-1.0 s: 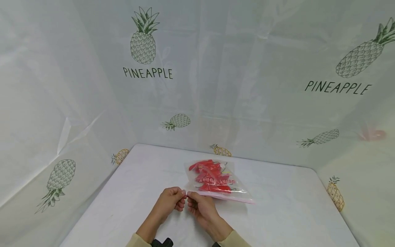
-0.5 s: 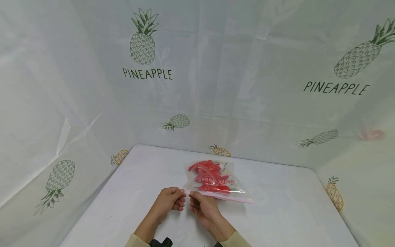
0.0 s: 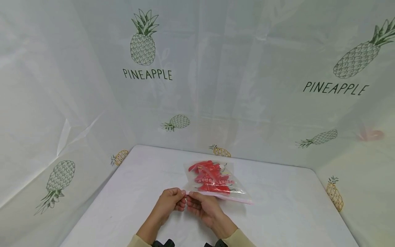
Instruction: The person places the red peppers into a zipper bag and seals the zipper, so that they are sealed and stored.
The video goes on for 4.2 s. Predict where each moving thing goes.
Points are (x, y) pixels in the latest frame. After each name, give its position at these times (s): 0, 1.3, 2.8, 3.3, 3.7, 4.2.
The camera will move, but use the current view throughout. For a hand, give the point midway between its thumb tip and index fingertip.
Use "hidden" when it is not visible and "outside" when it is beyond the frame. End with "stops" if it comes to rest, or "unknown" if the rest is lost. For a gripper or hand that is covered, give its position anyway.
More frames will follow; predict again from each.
left hand: (186, 198) (184, 193) (183, 192) stops
right hand: (188, 197) (200, 193) (212, 194) (219, 196) (225, 198) unknown

